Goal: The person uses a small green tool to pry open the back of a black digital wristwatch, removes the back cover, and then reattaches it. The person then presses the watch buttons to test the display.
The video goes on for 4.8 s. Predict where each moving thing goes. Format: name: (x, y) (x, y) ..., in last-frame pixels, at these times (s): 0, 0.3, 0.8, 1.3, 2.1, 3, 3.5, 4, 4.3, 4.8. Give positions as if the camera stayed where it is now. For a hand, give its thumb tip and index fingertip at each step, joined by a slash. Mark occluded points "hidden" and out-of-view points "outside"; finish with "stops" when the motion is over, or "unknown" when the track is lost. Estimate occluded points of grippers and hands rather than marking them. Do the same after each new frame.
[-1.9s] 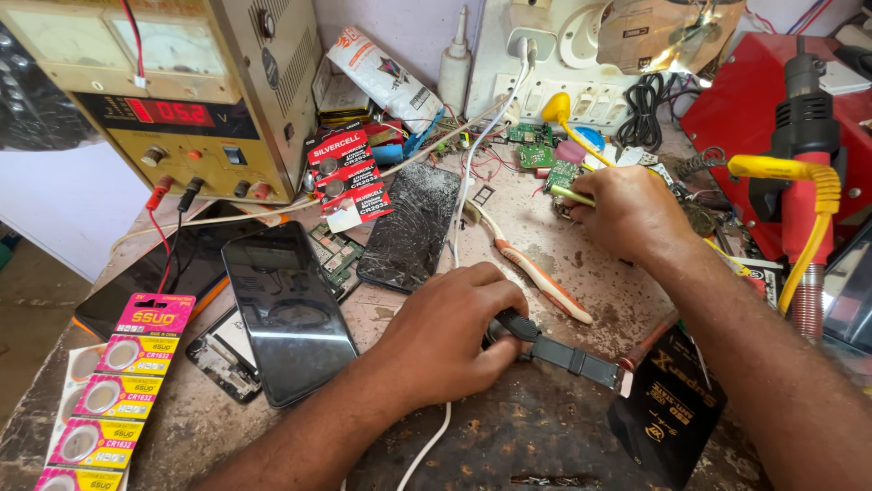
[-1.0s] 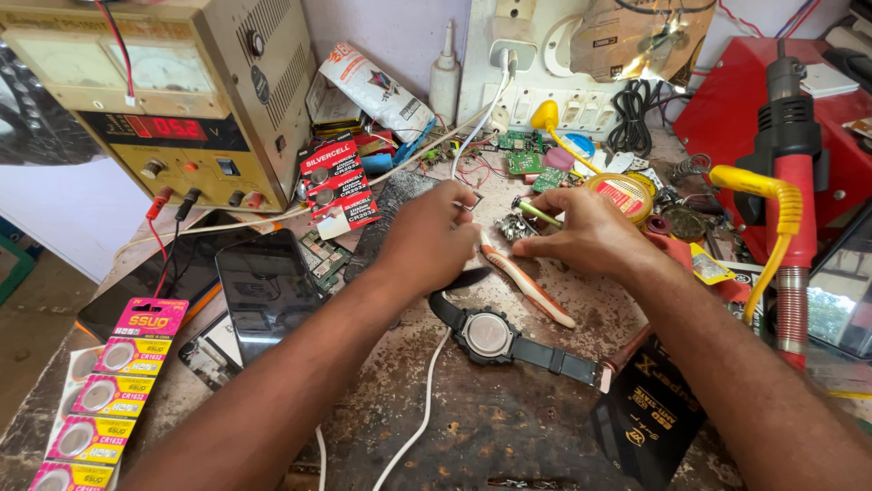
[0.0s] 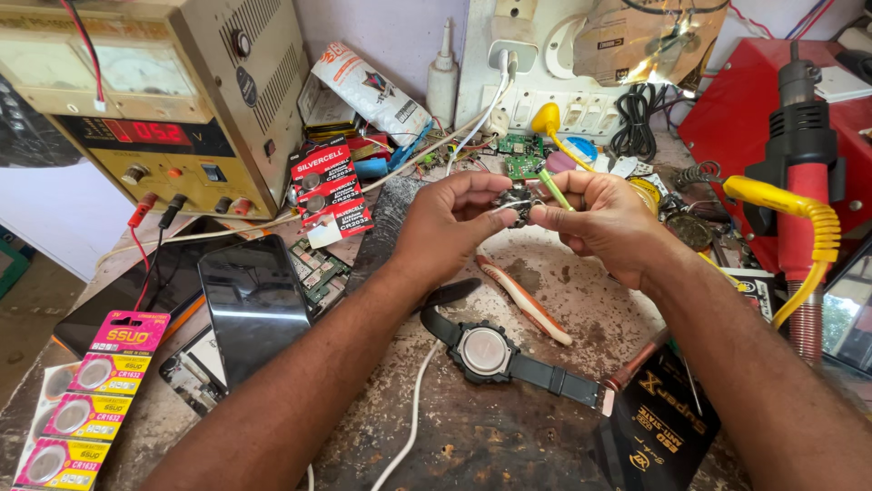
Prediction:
left hand: (512, 220)/(508, 189) (505, 227)/(506, 179) (494, 206)/(495, 169) (495, 212)/(502, 179) (492, 216)/(497, 180) (494, 214)/(495, 178) (492, 219)/(502, 173) (507, 224)/(512, 194) (508, 218)/(509, 193) (508, 209)/(504, 202)
right hand: (534, 215)/(531, 200) (537, 214)/(532, 197) (538, 201)/(537, 206) (532, 219)/(531, 200) (543, 205)/(535, 186) (542, 204)/(536, 192) (547, 194)/(539, 181) (544, 196)/(536, 189) (543, 193)/(529, 191) (534, 205)/(528, 187)

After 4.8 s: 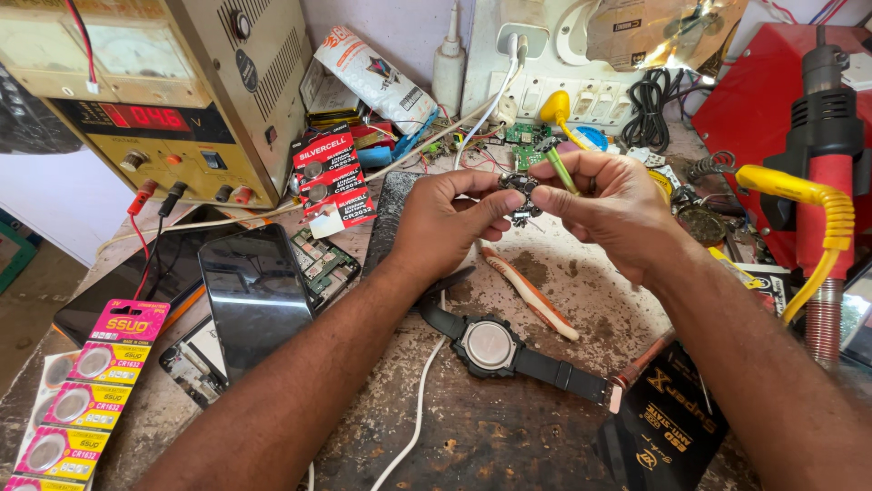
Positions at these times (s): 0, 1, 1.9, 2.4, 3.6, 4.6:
black digital wristwatch: (488, 345) (488, 345) (488, 345) (488, 345) (584, 286) (561, 323)
small green screwdriver: (565, 176) (703, 217) (563, 184) (555, 206) (633, 266) (530, 376)
clump of small metal parts and screws: (520, 196) (507, 182) (494, 171) (499, 173) (526, 233) (526, 233)
left hand: (515, 201)/(510, 193) (502, 193)/(498, 174) (492, 179)/(487, 162) (506, 181)/(499, 153) (463, 264)/(391, 199) (501, 228)/(509, 192)
right hand: (541, 197)/(535, 178) (668, 235)/(665, 227) (552, 197)/(560, 189) (555, 223)/(578, 217) (572, 319)/(603, 276) (537, 385)/(544, 358)

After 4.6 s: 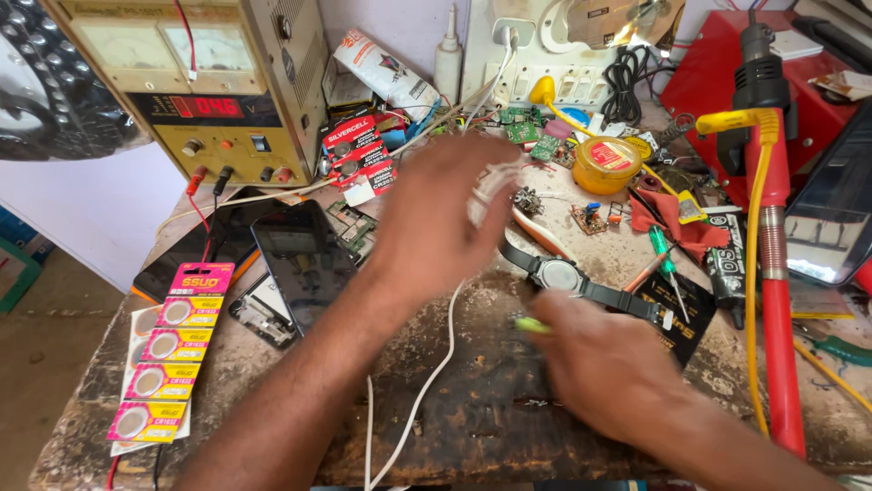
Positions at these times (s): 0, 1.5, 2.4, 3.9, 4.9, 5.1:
small green screwdriver: (535, 326) (601, 274) (641, 226) (631, 238) (647, 222) (680, 230)
left hand: (506, 189)/(511, 158) (562, 331)/(551, 262) (561, 332)/(556, 286) (552, 332)/(551, 288) (582, 290)/(570, 284) (583, 290)/(570, 281)
right hand: (541, 333)/(546, 311) (584, 288)/(593, 277) (637, 238)/(620, 222) (638, 230)/(672, 197) (646, 227)/(717, 178) (665, 236)/(763, 196)

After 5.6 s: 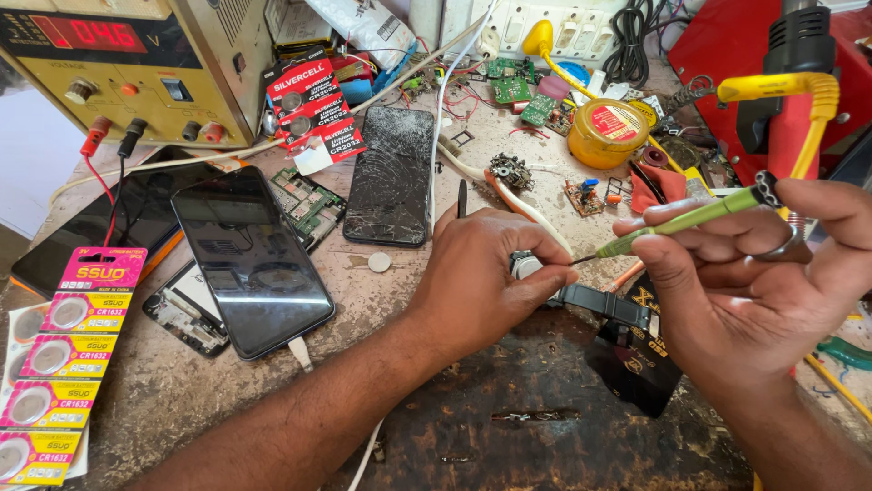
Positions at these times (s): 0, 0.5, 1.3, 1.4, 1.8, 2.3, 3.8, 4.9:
small green screwdriver: (674, 224) (658, 223) (618, 223) (619, 224) (621, 224) (621, 223) (621, 226) (628, 226)
left hand: (575, 280)/(559, 268) (578, 296)/(571, 229) (547, 331)/(540, 286) (549, 331)/(541, 289) (548, 324)/(542, 284) (547, 324)/(541, 284) (541, 321)/(538, 281) (541, 320)/(539, 281)
right hand: (648, 241)/(766, 201) (640, 242)/(748, 201) (608, 245)/(672, 188) (609, 245)/(674, 188) (613, 244)/(681, 191) (612, 243)/(680, 190) (596, 242)/(667, 187) (599, 241)/(670, 184)

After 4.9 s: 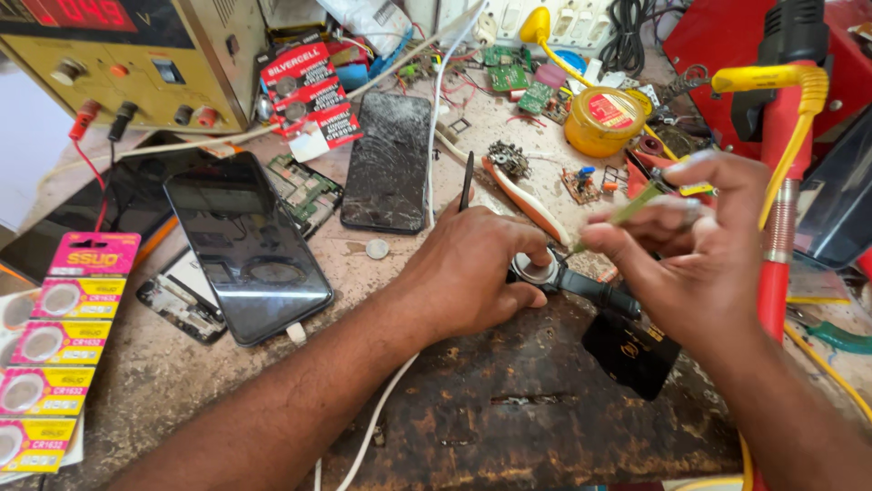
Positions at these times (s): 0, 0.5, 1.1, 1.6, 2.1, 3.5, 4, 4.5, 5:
black digital wristwatch: (535, 266) (535, 268) (535, 266) (543, 246) (545, 176) (525, 224) (469, 140) (475, 150) (485, 157)
small green screwdriver: (624, 214) (618, 212) (610, 214) (717, 159) (605, 171) (579, 182) (554, 179) (538, 193) hidden
left hand: (537, 308)/(536, 270) (537, 309)/(536, 271) (535, 307)/(534, 268) (541, 287)/(546, 213) (535, 229)/(538, 124) (513, 270)/(530, 169) (510, 180)/(483, 93) (505, 185)/(454, 116) (515, 191)/(463, 115)
right hand: (596, 229)/(666, 172) (597, 238)/(658, 178) (596, 237)/(662, 181) (685, 189)/(748, 118) (575, 188)/(572, 185) (565, 204)/(542, 189) (552, 199)/(546, 154) (553, 209)/(548, 182) (541, 195)/(538, 143)

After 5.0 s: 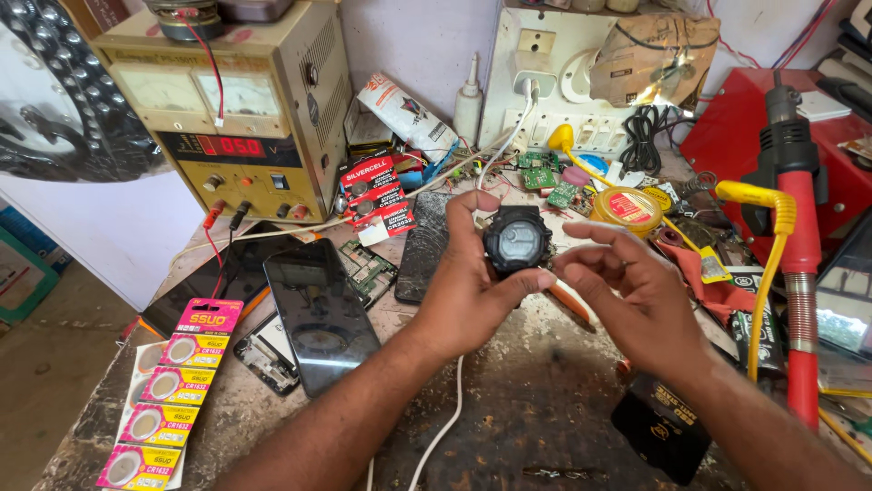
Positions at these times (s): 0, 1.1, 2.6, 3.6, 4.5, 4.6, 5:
black digital wristwatch: (518, 243) (555, 240) (554, 240) (556, 249) (569, 245) stops
left hand: (545, 273)/(499, 208) (528, 253)/(537, 194) (522, 244)/(537, 194) (519, 249)/(542, 203) (547, 281)/(555, 203) stops
right hand: (570, 277)/(566, 231) (568, 290)/(580, 209) (567, 286)/(597, 237) (561, 309)/(598, 260) (587, 290)/(613, 243) stops

